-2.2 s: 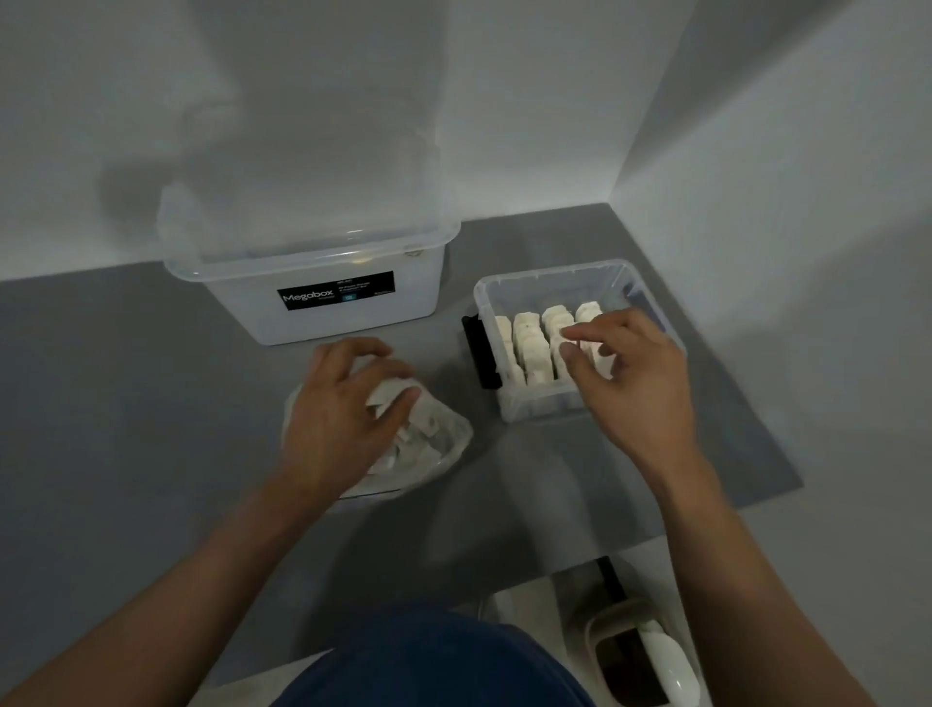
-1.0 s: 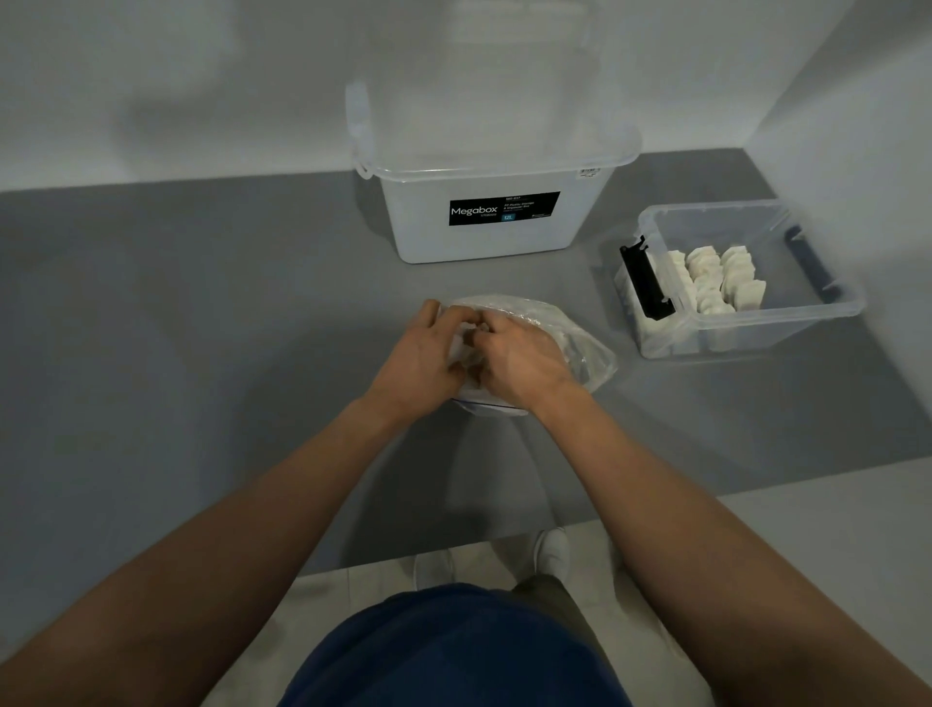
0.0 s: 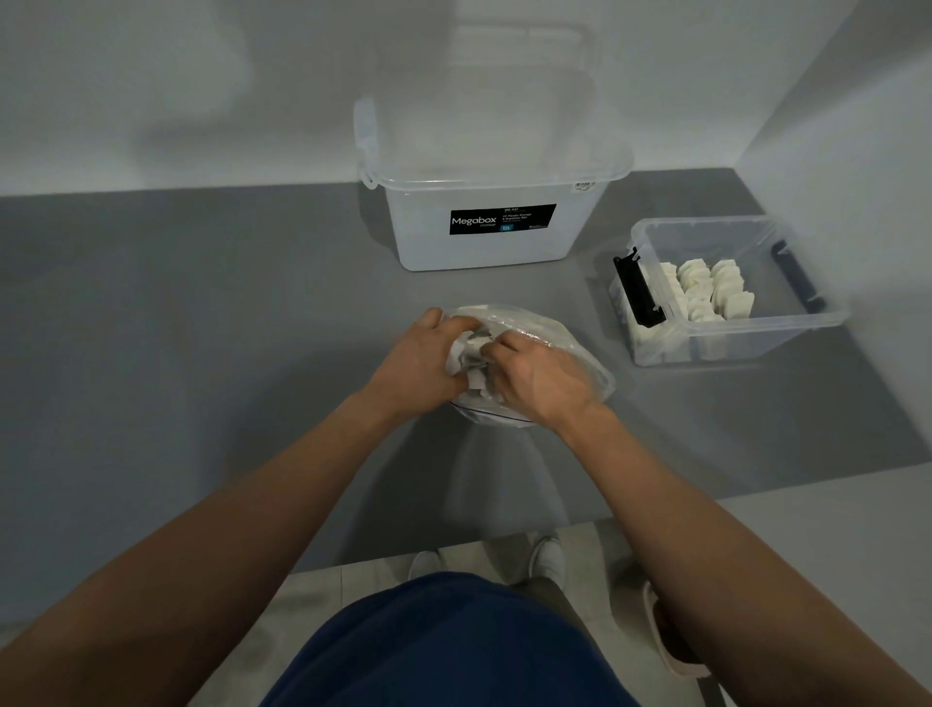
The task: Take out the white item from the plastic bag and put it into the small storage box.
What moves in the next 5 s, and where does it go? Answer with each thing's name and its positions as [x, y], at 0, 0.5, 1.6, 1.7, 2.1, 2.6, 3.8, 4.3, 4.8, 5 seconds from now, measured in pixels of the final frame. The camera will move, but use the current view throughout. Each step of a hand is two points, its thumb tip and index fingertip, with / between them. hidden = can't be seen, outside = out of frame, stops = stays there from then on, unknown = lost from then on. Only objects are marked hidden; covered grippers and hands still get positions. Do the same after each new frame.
small white sachet: hidden [506, 328] [544, 311] [570, 290] [780, 245] [759, 306] hidden [773, 298] hidden hidden
small white sachet: hidden hidden [564, 340] [570, 335] [598, 296] [642, 265] [715, 275] [800, 261] [757, 314] [752, 318]
small white sachet: hidden hidden [527, 351] [536, 344] [575, 306] [625, 277] [687, 277] [692, 283] [681, 264] [670, 265]
left hand: [468, 374]/[476, 324] [525, 376]/[516, 308] [556, 361]/[559, 354] [563, 358]/[564, 342] [597, 321]/[597, 319] [648, 290]/[636, 289] [704, 287]/[702, 278] [688, 300]/[700, 281] [670, 291]/[678, 268] [661, 294]/[666, 271]
right hand: [490, 371]/[489, 357] [532, 338]/[504, 319] [559, 296]/[553, 291] [588, 274]/[582, 272] [800, 231]/[796, 225] [780, 284]/[769, 292] [727, 266]/[716, 260] [812, 255]/[808, 255] [777, 289]/[775, 296] [775, 292]/[769, 294]

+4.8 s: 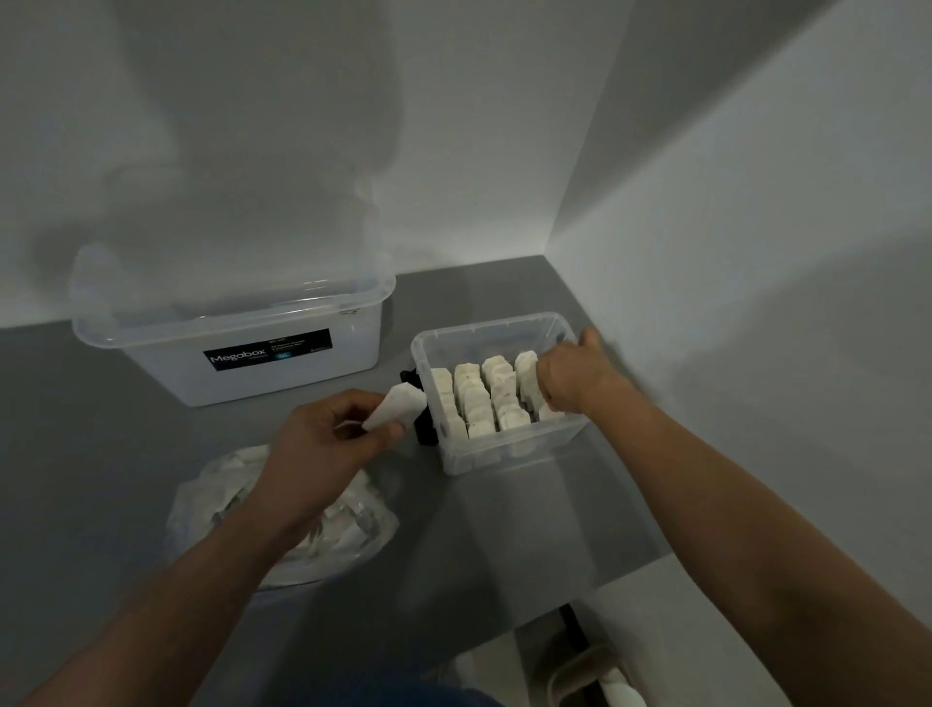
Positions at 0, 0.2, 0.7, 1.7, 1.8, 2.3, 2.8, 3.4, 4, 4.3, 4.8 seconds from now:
clear plastic zip bag: [284, 518] [284, 518] [284, 518] [284, 518] [284, 518] [284, 518] [284, 518] [295, 507] [290, 515] [299, 511] [299, 507]
small white sachet: [396, 407] [390, 408] [415, 398] [443, 376] [442, 376] [441, 377] hidden hidden hidden hidden hidden
left hand: [402, 431]/[404, 406] [395, 434]/[396, 409] [424, 427]/[418, 405] [451, 450]/[455, 440] [450, 450]/[454, 440] [437, 461]/[440, 433] [250, 523]/[241, 515] [222, 550]/[228, 479] [224, 542]/[228, 540] [241, 559]/[239, 555] [250, 539]/[239, 543]
right hand: [562, 381]/[560, 388] [563, 383]/[558, 385] [467, 355]/[456, 349] [445, 362]/[440, 364] [444, 359]/[441, 364] [464, 338]/[468, 337] [288, 521]/[280, 515] [331, 512]/[330, 500] [322, 519]/[324, 515] [348, 527]/[339, 509] [328, 526]/[332, 519]

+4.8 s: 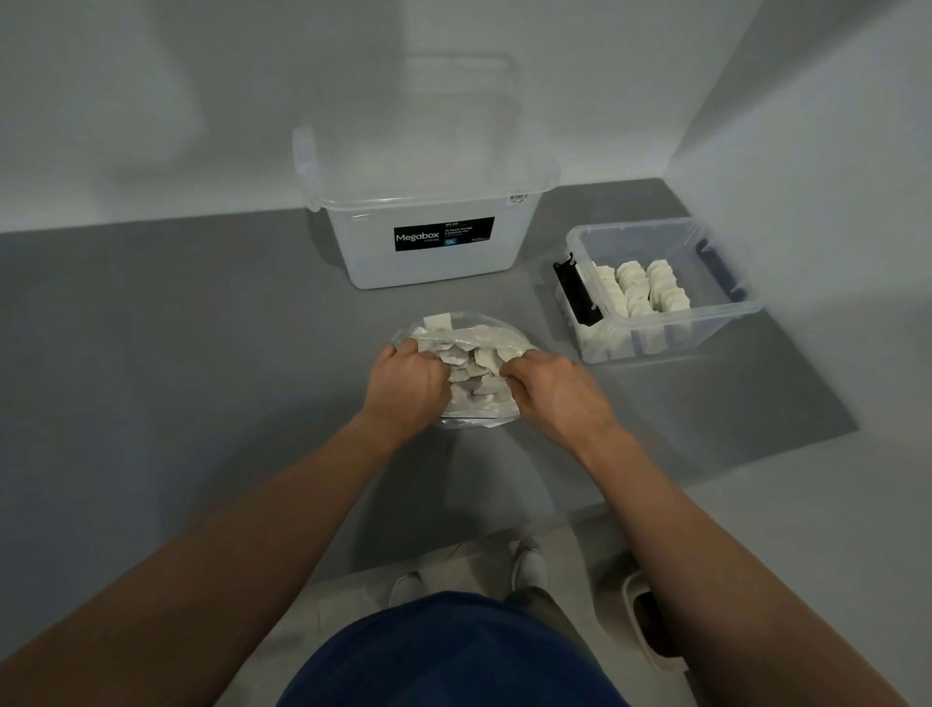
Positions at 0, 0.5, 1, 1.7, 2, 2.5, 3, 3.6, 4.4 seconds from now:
small white sachet: hidden [457, 376] [586, 321] [590, 276] [586, 275] [599, 268] [614, 260] hidden hidden
small white sachet: hidden [470, 335] [518, 282] [543, 258] [554, 263] [616, 257] [641, 239] [592, 280] hidden
left hand: [432, 391]/[421, 394] [463, 317]/[471, 318] [503, 274]/[507, 265] [533, 252]/[531, 246] [544, 256]/[539, 251] [611, 254]/[610, 250] [640, 317]/[600, 262] [638, 312]/[599, 258] [432, 364]/[417, 358]
right hand: [511, 377]/[508, 376] [477, 366]/[463, 360] [608, 301]/[600, 292] [606, 269]/[597, 276] [594, 270]/[595, 270] [626, 257]/[610, 248] [655, 230]/[644, 237] [596, 283]/[591, 281] [511, 335]/[501, 333]

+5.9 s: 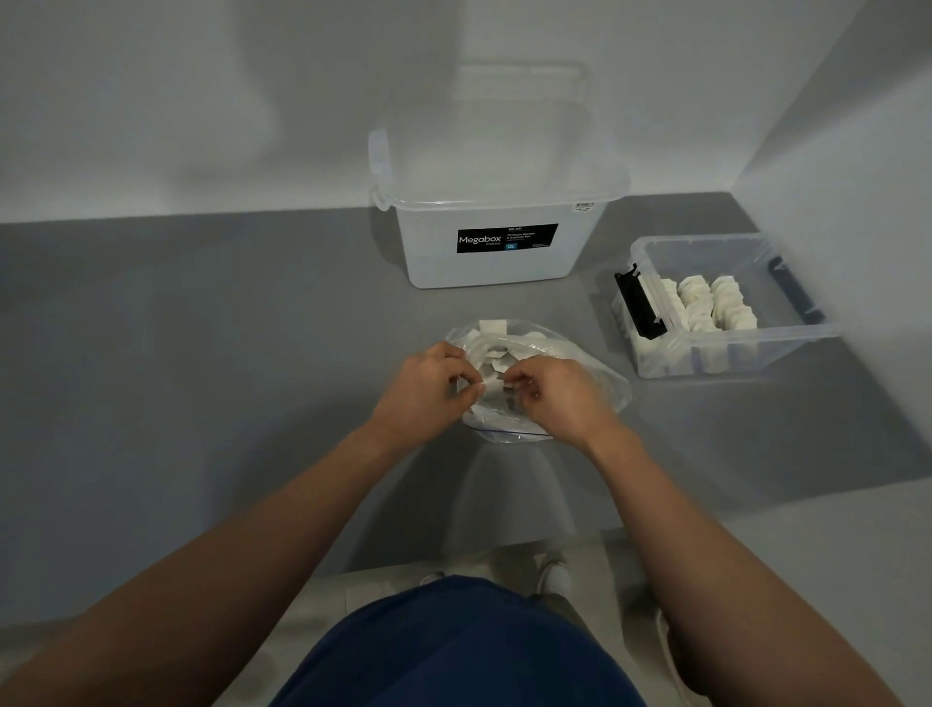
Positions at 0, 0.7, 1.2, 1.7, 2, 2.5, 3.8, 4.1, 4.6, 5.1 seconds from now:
small white sachet: hidden [497, 361] [585, 350] [734, 242] [674, 317] [658, 320] hidden hidden hidden hidden
small white sachet: [491, 391] [494, 393] [549, 344] [615, 304] [628, 288] [641, 293] [681, 324] [669, 331] hidden hidden
left hand: [478, 389]/[477, 385] [483, 390]/[483, 385] [531, 332]/[532, 334] [601, 294]/[604, 290] [613, 279]/[611, 271] [628, 282]/[635, 278] [716, 330]/[662, 278] [705, 332]/[658, 275] [674, 325]/[652, 282] [488, 374]/[474, 363]
right hand: [518, 397]/[503, 384] [513, 371]/[510, 368] [608, 334]/[602, 335] [763, 230]/[754, 235] [684, 304]/[676, 312] [663, 305]/[660, 311] [683, 315]/[676, 312] [662, 323]/[664, 323] [694, 294]/[702, 291] [552, 372]/[539, 370]

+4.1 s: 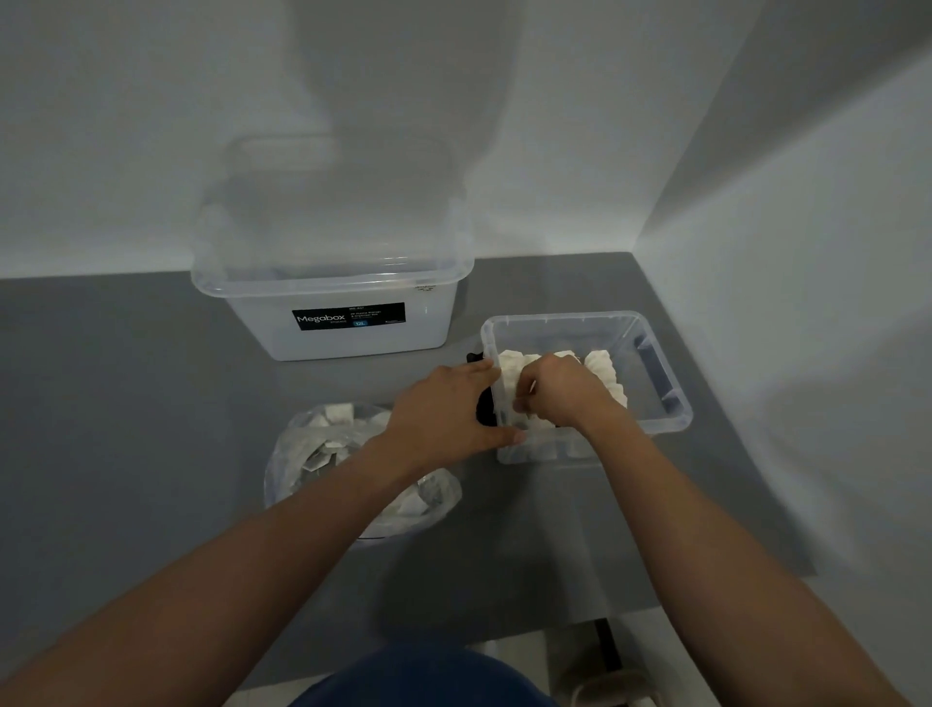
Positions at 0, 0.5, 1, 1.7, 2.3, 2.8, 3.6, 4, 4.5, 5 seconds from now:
clear plastic zip bag: [354, 469] [354, 469] [354, 469] [349, 458] [323, 480] [340, 464] stops
small white sachet: hidden hidden hidden hidden [301, 458] [281, 474] [271, 466] [271, 467] [268, 462] [289, 458]
small white sachet: hidden hidden hidden hidden hidden hidden hidden hidden [326, 450] [346, 437]
left hand: [527, 432]/[498, 361] [486, 429]/[475, 376] [301, 474]/[287, 462] [262, 505]/[291, 434] [286, 477]/[291, 433] [284, 463]/[290, 462] [267, 459]/[280, 457] [265, 458]/[278, 455] [262, 450]/[272, 448] [287, 443]/[299, 442]
right hand: [517, 406]/[519, 406] [536, 382]/[549, 376] [349, 482]/[339, 478] [330, 473]/[340, 441] [331, 452]/[329, 435] [305, 453]/[310, 448] [360, 450]/[360, 433] [345, 455]/[349, 417] [348, 448]/[339, 439] [364, 435]/[364, 404]

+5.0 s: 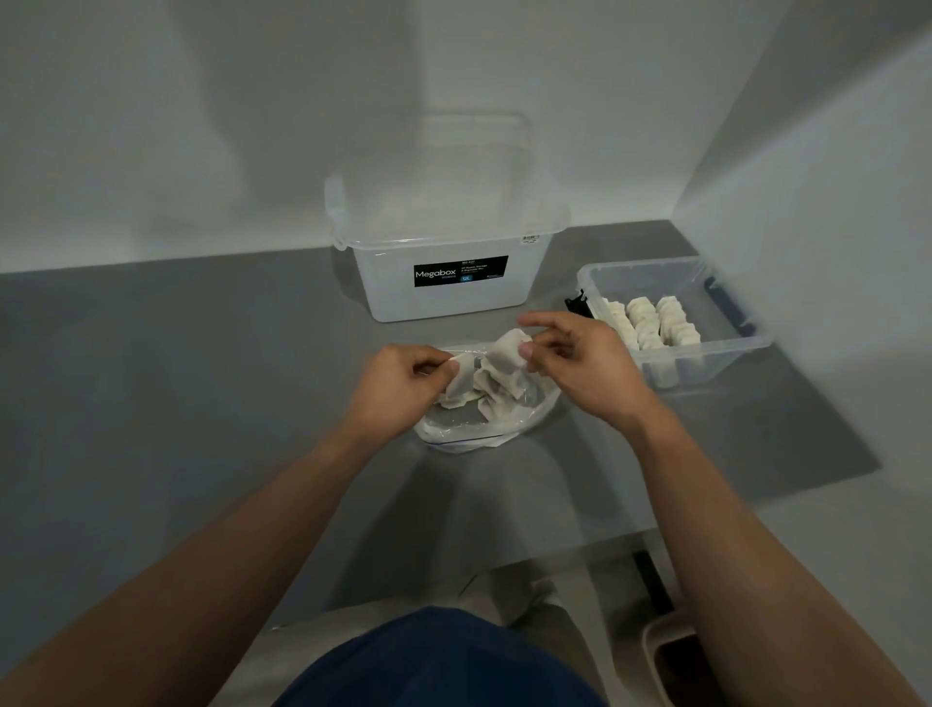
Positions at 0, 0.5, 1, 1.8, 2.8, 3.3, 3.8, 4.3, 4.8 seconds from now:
clear plastic zip bag: [485, 401] [485, 401] [485, 401] [485, 401] [485, 401] [485, 401] [485, 401] [464, 387] [461, 386]
small white sachet: [460, 375] [515, 344] [549, 323] [604, 318] [629, 306] stops
small white sachet: [507, 354] [620, 288] [631, 350] hidden hidden hidden hidden hidden hidden
left hand: [453, 365]/[459, 365] [507, 334]/[512, 335] [546, 314]/[550, 315] [607, 307]/[609, 308] [654, 348]/[613, 301] [648, 351]/[614, 301] [448, 372]/[438, 362] [407, 417]/[410, 361] [407, 419]/[405, 357]
right hand: [525, 350]/[520, 325] [641, 277]/[637, 273] [632, 346]/[626, 343] [658, 278]/[645, 260] [636, 292]/[634, 294] [645, 271]/[649, 269] [559, 314]/[560, 306] [472, 397]/[463, 372] [438, 383]/[431, 378]

